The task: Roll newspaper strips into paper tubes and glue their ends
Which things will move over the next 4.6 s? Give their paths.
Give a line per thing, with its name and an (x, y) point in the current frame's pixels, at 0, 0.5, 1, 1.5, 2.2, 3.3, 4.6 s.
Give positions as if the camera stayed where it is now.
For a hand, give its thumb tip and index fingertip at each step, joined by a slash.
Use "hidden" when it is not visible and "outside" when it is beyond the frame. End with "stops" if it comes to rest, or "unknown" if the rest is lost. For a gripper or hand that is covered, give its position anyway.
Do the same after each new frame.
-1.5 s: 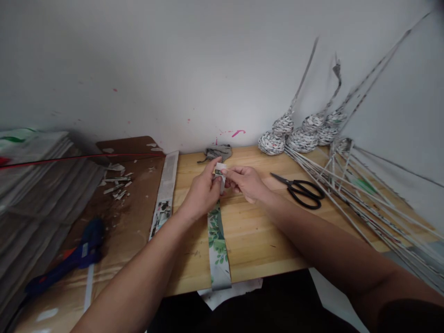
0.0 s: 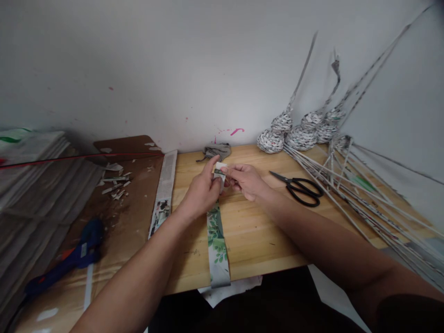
right hand: (221, 168)/(227, 176) (221, 168)/(228, 174) (221, 169)/(217, 169) (221, 167)/(222, 172) (222, 168)/(219, 172) (221, 168)/(221, 170) (220, 170)/(220, 177)

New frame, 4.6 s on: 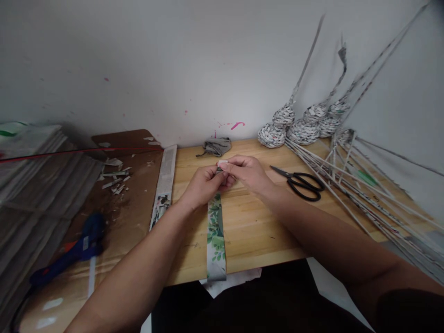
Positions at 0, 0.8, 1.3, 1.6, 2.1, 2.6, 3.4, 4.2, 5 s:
left hand: (234, 171)/(233, 181) (237, 173)/(239, 187) (235, 174)/(238, 185) (239, 175)/(237, 185) (237, 175)/(241, 189) (241, 178)/(243, 189) (240, 177)/(243, 187) (242, 181)/(245, 188) (242, 182)/(244, 191)
right hand: (220, 164)/(220, 171) (222, 165)/(222, 172) (223, 168)/(224, 175) (223, 164)/(223, 170) (222, 166)/(223, 172) (221, 166)/(230, 171) stops

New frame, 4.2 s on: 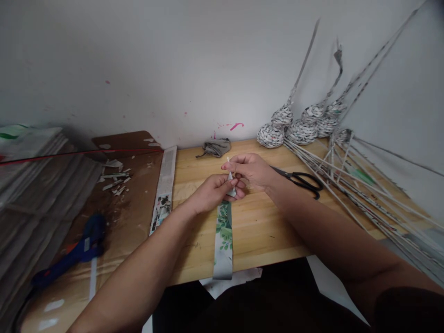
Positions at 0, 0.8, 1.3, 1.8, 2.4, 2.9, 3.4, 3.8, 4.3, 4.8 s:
newspaper strip with green leaf print: (224, 229) (223, 228) (222, 227) (222, 227) (219, 224) (215, 224) (218, 220) stops
left hand: (242, 181)/(245, 188) (242, 182)/(244, 191) (243, 181)/(243, 192) (242, 180)/(241, 191) (240, 176)/(241, 188) (233, 171)/(235, 182) (238, 176)/(237, 187) (242, 183)/(242, 190) stops
right hand: (224, 165)/(227, 170) (224, 165)/(230, 170) (223, 166)/(228, 172) (223, 169)/(226, 175) (218, 160)/(221, 158) (222, 158)/(220, 154) (227, 163)/(218, 166) (224, 164)/(226, 170) (222, 167)/(231, 172) (225, 167)/(230, 171)

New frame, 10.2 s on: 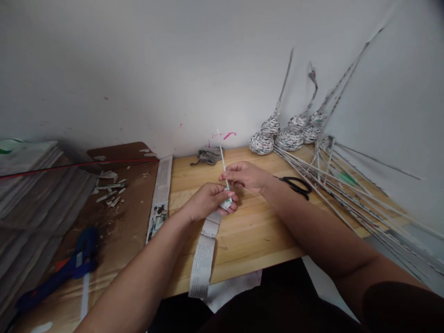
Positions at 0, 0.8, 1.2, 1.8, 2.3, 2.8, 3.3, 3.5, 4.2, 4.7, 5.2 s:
newspaper strip with green leaf print: (213, 220) (213, 220) (214, 219) (213, 217) (216, 218) (217, 217) (220, 211) (220, 211) (222, 206) (228, 205) (227, 204)

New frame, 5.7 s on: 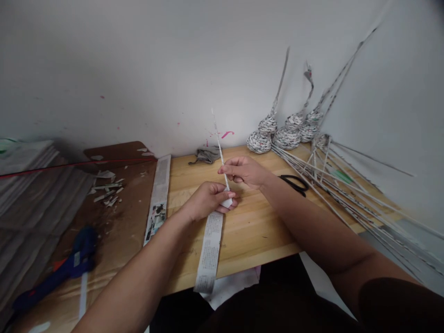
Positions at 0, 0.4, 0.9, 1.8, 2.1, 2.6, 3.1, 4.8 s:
newspaper strip with green leaf print: (226, 203) (226, 204) (227, 203) (228, 206) (228, 205) (228, 204) (227, 202) (221, 191)
left hand: (238, 194)/(237, 198) (238, 194)/(238, 200) (238, 193)/(240, 199) (238, 195)/(239, 201) (238, 195)/(240, 201) (238, 194)/(241, 200) (237, 191)/(238, 198) (207, 167)/(211, 163)

